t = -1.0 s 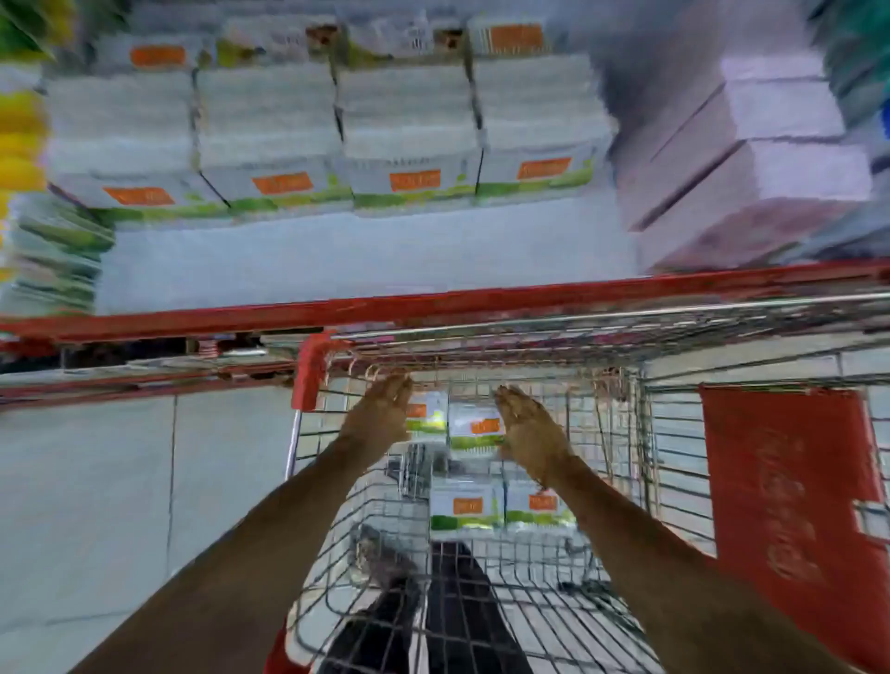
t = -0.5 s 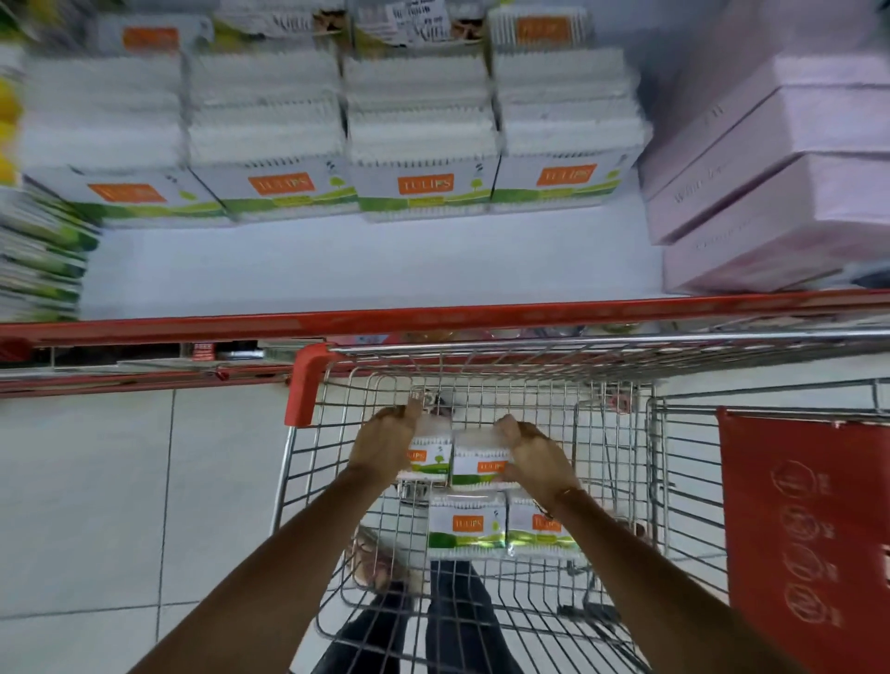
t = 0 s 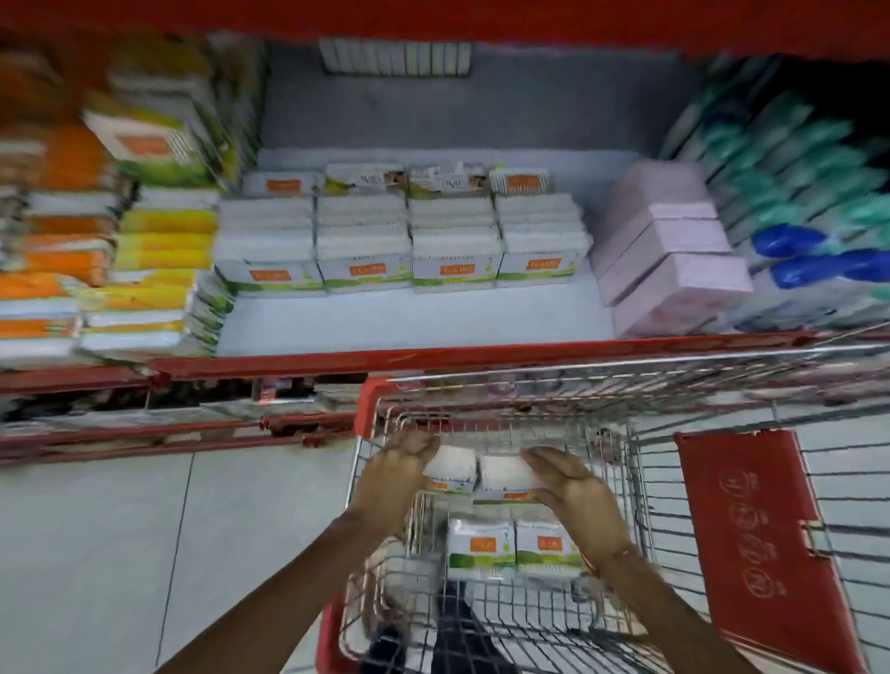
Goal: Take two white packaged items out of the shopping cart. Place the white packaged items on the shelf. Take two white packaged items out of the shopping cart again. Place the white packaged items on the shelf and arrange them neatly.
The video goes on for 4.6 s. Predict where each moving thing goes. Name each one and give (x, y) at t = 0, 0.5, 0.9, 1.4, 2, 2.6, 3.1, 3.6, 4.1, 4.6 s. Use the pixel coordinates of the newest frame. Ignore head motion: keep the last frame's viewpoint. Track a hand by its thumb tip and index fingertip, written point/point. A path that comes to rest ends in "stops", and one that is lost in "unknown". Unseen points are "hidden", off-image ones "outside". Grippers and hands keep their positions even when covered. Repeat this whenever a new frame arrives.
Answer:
white Tulips cotton bud pack: (448, 470) (354, 362) (275, 313) (281, 319) (249, 320) stops
white Tulips cotton bud pack: (509, 475) (448, 369) (367, 308) (350, 317) stops
white Tulips cotton bud pack: (481, 548) (481, 548) (481, 548) (481, 548) (481, 548) (489, 541) (488, 554) (486, 502) (516, 362) (489, 311)
white Tulips cotton bud pack: (549, 548) (549, 548) (549, 548) (549, 548) (549, 548) (550, 544) (542, 556) (561, 498) (619, 365) (577, 308)
left hand: (415, 522)/(430, 460) (322, 370)/(332, 302) (231, 324)/(245, 260) (244, 343)/(250, 280) (393, 388)/(393, 351) (499, 525)/(484, 494) (481, 558)/(478, 521) (472, 514)/(481, 457) (492, 376)/(503, 309) (469, 317)/(490, 260)
right hand: (532, 518)/(525, 462) (477, 399)/(470, 339) (387, 324)/(377, 270) (369, 328)/(360, 275) (448, 392)/(450, 354) (551, 539)/(549, 496) (546, 560)/(549, 527) (565, 533)/(563, 479) (624, 396)/(626, 334) (576, 324)/(573, 269)

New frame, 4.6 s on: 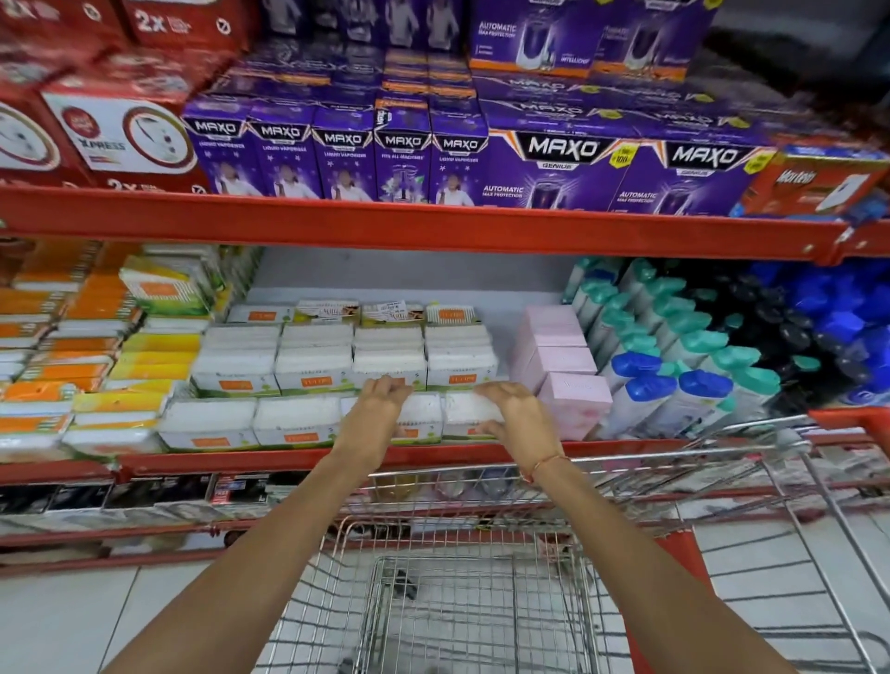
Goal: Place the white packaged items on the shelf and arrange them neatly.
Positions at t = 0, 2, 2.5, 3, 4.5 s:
white Tulips cotton bud pack: (209, 424) (233, 398) (222, 398) (222, 398) (235, 394)
white Tulips cotton bud pack: (296, 421) hidden (307, 396) stops
white Tulips cotton bud pack: (407, 417) (400, 419) (400, 419) (401, 418) (385, 387)
white Tulips cotton bud pack: (474, 416) (470, 417) (470, 417) (476, 416) (439, 379)
left hand: (393, 423)/(411, 377) (224, 394)/(234, 401) (281, 415)/(293, 438) (397, 411)/(399, 427) (259, 399)/(248, 326)

